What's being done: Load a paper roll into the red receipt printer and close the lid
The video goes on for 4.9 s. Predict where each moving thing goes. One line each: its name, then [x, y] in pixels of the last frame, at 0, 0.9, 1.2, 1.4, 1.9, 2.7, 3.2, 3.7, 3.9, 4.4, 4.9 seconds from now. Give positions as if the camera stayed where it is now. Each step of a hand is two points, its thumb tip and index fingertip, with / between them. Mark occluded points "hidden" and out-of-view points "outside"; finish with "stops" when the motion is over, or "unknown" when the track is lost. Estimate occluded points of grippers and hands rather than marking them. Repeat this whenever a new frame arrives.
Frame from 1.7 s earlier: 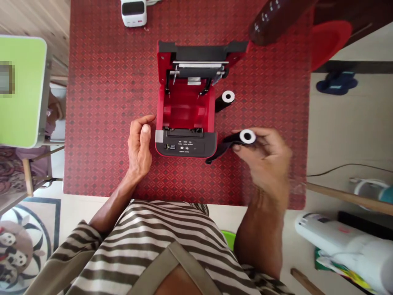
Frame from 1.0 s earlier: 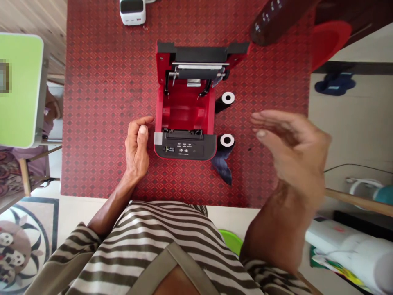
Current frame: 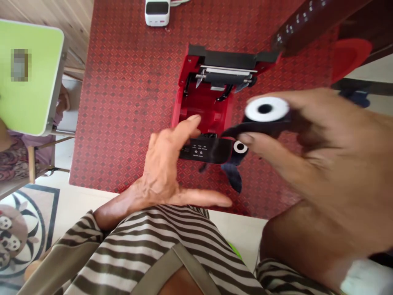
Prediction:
red receipt printer with black lid: [206, 110] [206, 110] [206, 110] [206, 110] [206, 110] [206, 116] [207, 119] stops
black paper roll with white end: [264, 117] [193, 115] [192, 115] [191, 115] [198, 118] stops
left hand: [211, 168]/[197, 127] [182, 134]/[194, 134] [182, 131]/[192, 133] [182, 130]/[192, 133] [188, 134]/[198, 137] [191, 150]/[199, 150] [195, 152]/[202, 148] [181, 126]/[172, 105] [181, 127]/[171, 102] [179, 127]/[171, 106] [171, 141]/[172, 120]
right hand: [235, 132]/[245, 112] [191, 116]/[195, 124] [187, 112]/[193, 122] [188, 113]/[189, 122] unknown

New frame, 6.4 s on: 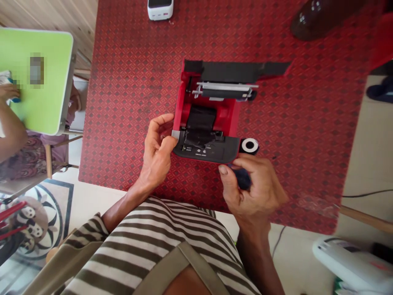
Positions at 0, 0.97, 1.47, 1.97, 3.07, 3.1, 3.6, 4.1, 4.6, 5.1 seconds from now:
red receipt printer with black lid: [210, 112] [209, 103] stops
black paper roll with white end: [248, 148] [248, 148] [248, 148] [248, 148] [248, 149] [248, 149] [302, 150] [203, 115] [203, 114] [197, 114]
black paper roll with white end: [203, 116] [199, 112] [211, 115] [300, 86] [259, 104] stops
left hand: [176, 133]/[171, 119] [157, 132]/[171, 116] [158, 129]/[172, 115] stops
right hand: [221, 165]/[227, 162] [202, 114]/[196, 118] [212, 121]/[207, 120] [275, 94]/[293, 82] [242, 157]/[244, 134] [240, 156]/[241, 134] [275, 159]/[266, 121] [212, 122]/[199, 118] [206, 117]/[194, 113] [217, 127]/[182, 126]

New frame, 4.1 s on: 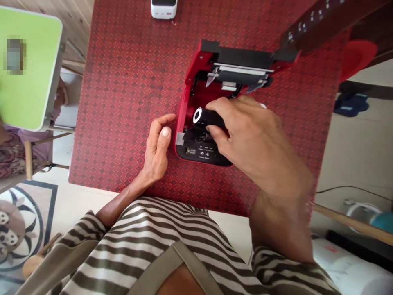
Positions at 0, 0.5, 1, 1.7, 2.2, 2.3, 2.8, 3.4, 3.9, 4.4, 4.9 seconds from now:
red receipt printer with black lid: [212, 102] [212, 102] [212, 102] [212, 102] [212, 102] [213, 110] [214, 118] stops
left hand: [161, 128]/[174, 119] [162, 127]/[175, 119] [160, 128]/[173, 118] [203, 169]/[212, 141] [202, 172]/[209, 149] [202, 171]/[210, 149] [200, 170]/[207, 148] [202, 171]/[211, 142] [199, 173]/[193, 125] [197, 172]/[193, 124] [177, 138]/[180, 111]
right hand: [212, 125]/[200, 120] [205, 119]/[193, 115] [220, 130]/[185, 128] [224, 146]/[208, 149] [284, 66]/[271, 19] [275, 60]/[258, 36] [234, 131]/[215, 127] [225, 149]/[205, 129] [225, 149]/[212, 127] [226, 151]/[212, 131] [238, 160]/[244, 136]

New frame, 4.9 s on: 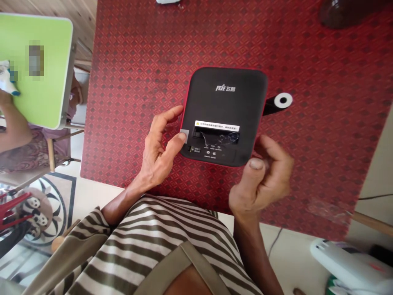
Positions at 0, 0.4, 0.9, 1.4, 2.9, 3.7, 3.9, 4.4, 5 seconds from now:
red receipt printer with black lid: [222, 116] [222, 117] [222, 117] [222, 105] [221, 100] stops
black paper roll with white end: [213, 115] [213, 115] [213, 115] [213, 115] [219, 114] [268, 145] stops
black paper roll with white end: [278, 104] [278, 104] [278, 104] [278, 104] [278, 104] [278, 104] [278, 104] [274, 103] outside
left hand: [181, 136]/[184, 106] [185, 138]/[184, 106] [186, 135]/[184, 110] [185, 135]/[185, 110] [168, 136]/[182, 114] [168, 126]/[183, 111] [168, 127]/[182, 112] [165, 129]/[178, 111] [168, 130]/[181, 114]
right hand: [250, 160]/[259, 133] [242, 166]/[243, 138] [241, 166]/[244, 138] [245, 164]/[245, 137] [227, 124]/[214, 114] [247, 150]/[256, 137] [248, 157]/[262, 135] [254, 119]/[274, 94] [302, 130]/[321, 100]

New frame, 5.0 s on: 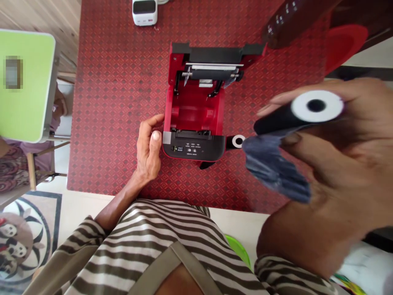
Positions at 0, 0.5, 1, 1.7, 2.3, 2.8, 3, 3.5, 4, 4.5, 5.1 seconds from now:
red receipt printer with black lid: [197, 108] [197, 108] [197, 108] [197, 108] [197, 108] [197, 108] [196, 110] [198, 117] stops
black paper roll with white end: [301, 112] [191, 117] stops
left hand: [153, 134]/[164, 119] [148, 133]/[161, 119] [147, 134]/[162, 119] [176, 148]/[171, 119] [188, 136]/[193, 136] [183, 141]/[190, 144] [183, 144]/[188, 145] [184, 143]/[190, 145] [168, 122]/[158, 99] [170, 121]/[161, 99] [164, 140]/[165, 120]
right hand: [254, 125]/[261, 102] [194, 122]/[189, 128] [182, 120]/[191, 121] [194, 131]/[179, 136] [201, 135]/[194, 139] unknown

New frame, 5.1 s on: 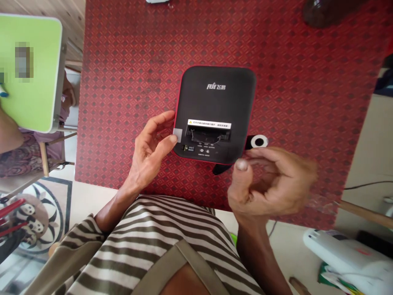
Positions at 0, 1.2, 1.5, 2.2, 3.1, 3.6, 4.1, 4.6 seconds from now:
red receipt printer with black lid: [214, 114] [212, 99] stops
black paper roll with white end: [205, 112] [205, 112] [200, 110] [204, 106] [261, 91] [254, 97] stops
right hand: [234, 157]/[255, 138] [239, 145]/[239, 131] [203, 115]/[192, 115] [210, 108]/[191, 108] [245, 103]/[257, 90] [246, 115]/[259, 88] [242, 150]/[246, 135] unknown

